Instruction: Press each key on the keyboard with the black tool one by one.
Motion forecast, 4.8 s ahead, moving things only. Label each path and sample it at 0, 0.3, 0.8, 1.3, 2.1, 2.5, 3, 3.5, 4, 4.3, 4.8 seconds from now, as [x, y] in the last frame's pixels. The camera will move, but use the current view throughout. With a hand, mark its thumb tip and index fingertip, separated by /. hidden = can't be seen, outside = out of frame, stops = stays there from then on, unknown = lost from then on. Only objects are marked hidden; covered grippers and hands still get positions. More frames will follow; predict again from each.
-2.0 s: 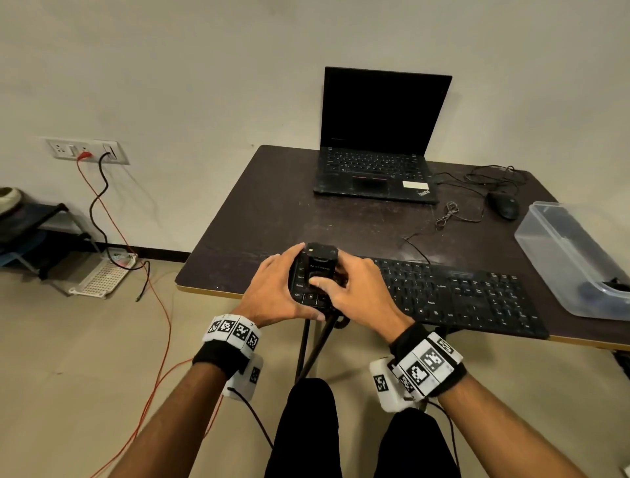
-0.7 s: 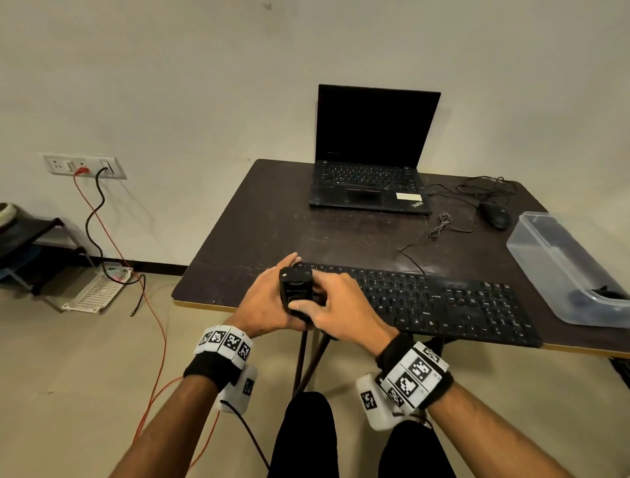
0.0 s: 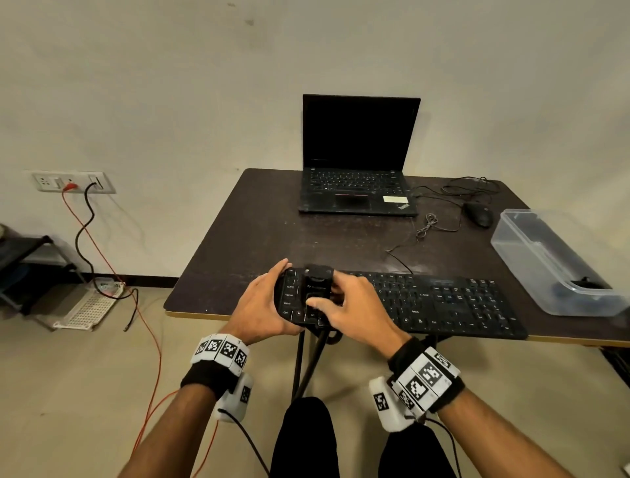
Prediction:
boxy black cleaning tool: [317, 288] [326, 294] [345, 290] [353, 294] [374, 301] [414, 299] [515, 312] [435, 287] [353, 270] [434, 274] [323, 263]
left hand: [307, 332]/[287, 263] [306, 331]/[287, 263] [304, 332]/[287, 263] [305, 330]/[287, 262] [305, 329]/[289, 263] [302, 331]/[290, 263] [321, 341]/[297, 264] [317, 333]/[287, 262] [318, 332]/[289, 266] [318, 331]/[292, 283] [304, 324]/[286, 308]
right hand: [309, 299]/[309, 276] [319, 305]/[319, 283] [336, 304]/[336, 284] [345, 307]/[346, 289] [367, 312]/[369, 298] [403, 311]/[407, 297] [500, 320]/[510, 307] [426, 295]/[432, 276] [348, 279]/[354, 262] [427, 288]/[433, 274] [319, 276]/[323, 262]

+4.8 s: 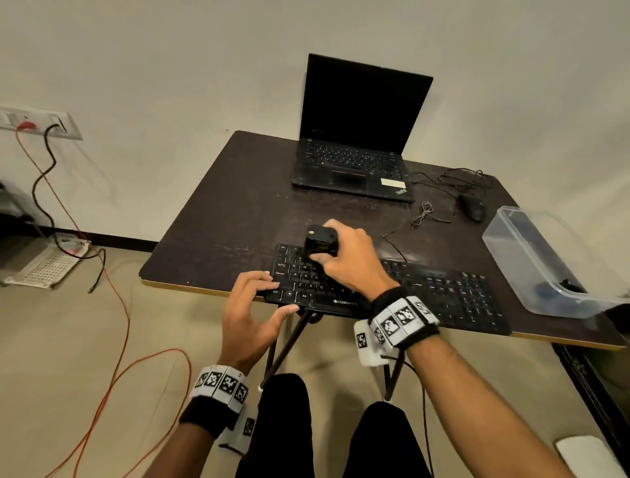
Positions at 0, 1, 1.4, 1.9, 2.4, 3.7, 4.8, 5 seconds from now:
boxy black cleaning tool: [320, 244] [418, 259] [295, 250] [394, 268] [376, 265] [332, 263] [349, 273] [285, 262]
right hand: [314, 258]/[320, 243] [407, 272]/[415, 260] [292, 262]/[298, 247] [381, 277]/[391, 261] [367, 277]/[377, 265] [324, 277]/[331, 261] [341, 286]/[349, 269] [279, 273]/[287, 257]

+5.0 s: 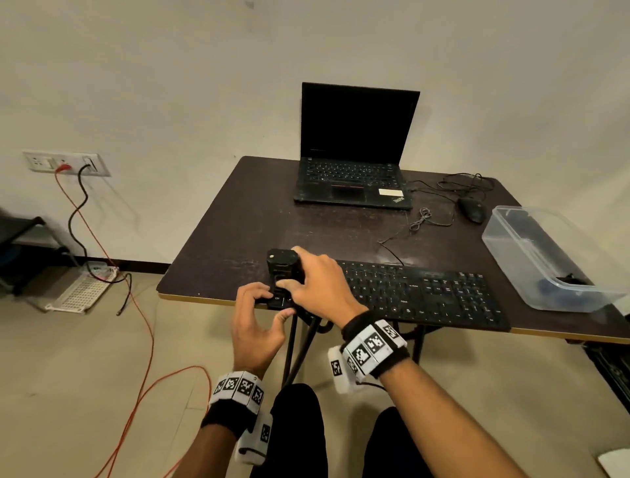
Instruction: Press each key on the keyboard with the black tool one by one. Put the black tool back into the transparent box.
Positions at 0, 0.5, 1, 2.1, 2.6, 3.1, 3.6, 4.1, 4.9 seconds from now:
boxy black cleaning tool: [285, 270] [429, 294] [330, 287] [355, 302] [378, 305] [493, 319] [551, 327] [493, 301] [460, 282]
left hand: [291, 309]/[273, 297] [291, 309]/[272, 301] [292, 308]/[272, 301] [292, 308]/[274, 295] [292, 309]/[274, 294] [312, 314]/[297, 291] [416, 329]/[398, 289] [419, 324]/[397, 290] [423, 326]/[396, 290]
right hand: [280, 280]/[286, 266] [414, 307]/[421, 291] [323, 299]/[330, 285] [345, 313]/[350, 299] [360, 318]/[367, 302] [465, 329]/[473, 314] [508, 336]/[520, 319] [464, 309]/[472, 294] [437, 292]/[447, 277]

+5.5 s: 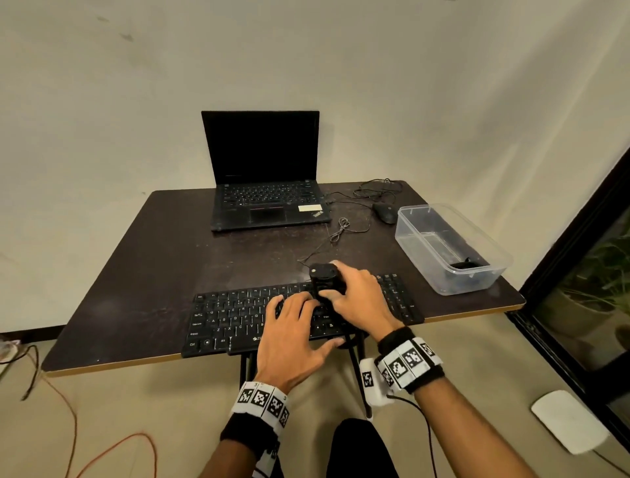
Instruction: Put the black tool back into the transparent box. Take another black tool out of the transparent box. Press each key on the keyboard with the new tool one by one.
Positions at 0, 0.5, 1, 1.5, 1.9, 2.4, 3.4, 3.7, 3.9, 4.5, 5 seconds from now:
boxy black cleaning tool: [326, 281] [400, 270] [377, 247] [379, 261] [384, 259] stops
small rounded black tool: [466, 264] [466, 264] [466, 264] [466, 264] [466, 264] [466, 261] [342, 267] [256, 313] [238, 322] [220, 332] [204, 332]
left hand: [343, 336]/[316, 306] [343, 337]/[319, 306] [344, 339]/[319, 306] [344, 341]/[319, 309] [344, 339]/[319, 308] [341, 337]/[319, 308] [302, 345]/[288, 323] [208, 367]/[187, 346] [203, 362]/[186, 343] [217, 361]/[197, 287] [210, 353]/[195, 286]
right hand: [322, 290]/[324, 272] [393, 280]/[401, 268] [384, 258]/[386, 242] [383, 260]/[385, 249] [390, 261]/[394, 249] [462, 255]/[471, 247] [329, 269]/[339, 272] [246, 314]/[253, 307] [230, 329]/[231, 323] [208, 336]/[211, 323] [198, 333]/[198, 334]

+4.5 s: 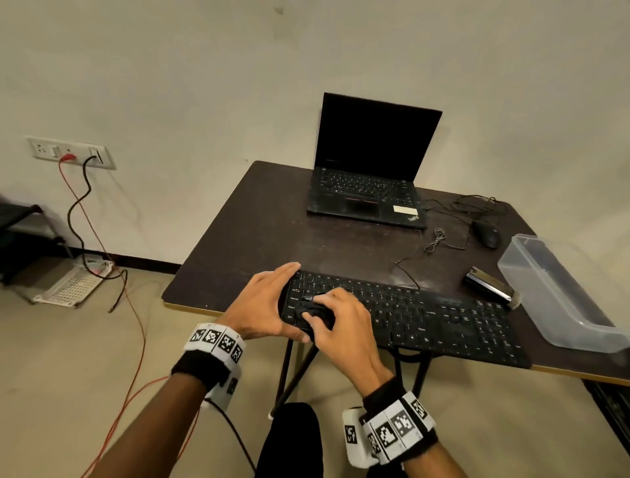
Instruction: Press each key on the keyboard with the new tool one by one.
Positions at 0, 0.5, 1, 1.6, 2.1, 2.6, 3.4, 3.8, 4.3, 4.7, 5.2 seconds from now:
small rounded black tool: [316, 314] [302, 310] [319, 316] [344, 313] [316, 311] [299, 309] [295, 289] [297, 285] [309, 269] [323, 281] [321, 288]
left hand: [311, 341]/[297, 264] [301, 330]/[297, 263] [306, 335]/[298, 264] [306, 339]/[299, 265] [306, 335]/[299, 265] [306, 333]/[298, 265] [305, 339]/[298, 267] stops
right hand: [306, 315]/[309, 303] [297, 309]/[297, 310] [312, 315]/[313, 316] [334, 315]/[333, 315] [306, 309]/[306, 309] [296, 306]/[293, 307] [296, 289]/[287, 285] [295, 287]/[288, 288] [306, 271]/[302, 272] [318, 281]/[314, 282] [316, 289]/[311, 285]

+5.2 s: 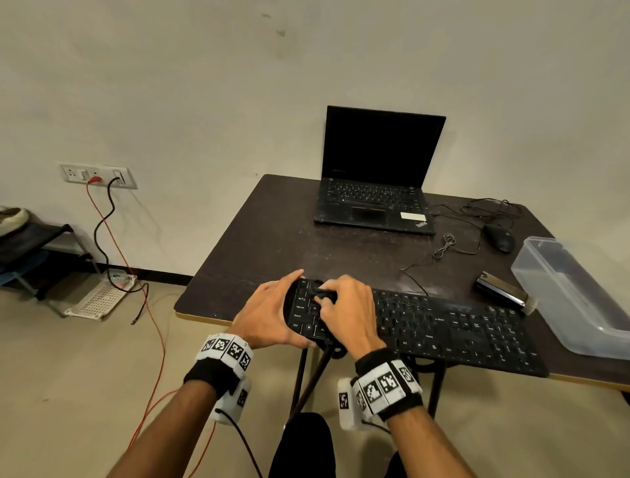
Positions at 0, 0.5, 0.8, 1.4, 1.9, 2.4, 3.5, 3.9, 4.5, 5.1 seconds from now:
small rounded black tool: [326, 295] [342, 289] [338, 297] [341, 307] [340, 316] [326, 330] [348, 333] [353, 321] [358, 306] [349, 307]
left hand: [314, 346]/[301, 271] [314, 348]/[301, 272] [314, 349]/[301, 272] [313, 350]/[301, 273] [314, 349]/[302, 273] [315, 349]/[303, 274] [330, 351]/[309, 270] stops
right hand: [321, 296]/[316, 292] [336, 289]/[332, 286] [332, 296]/[328, 292] [336, 308]/[330, 302] [341, 318]/[332, 310] [328, 330]/[318, 322] [346, 332]/[338, 327] [350, 321]/[346, 316] [356, 305]/[350, 300] [351, 305]/[342, 297]

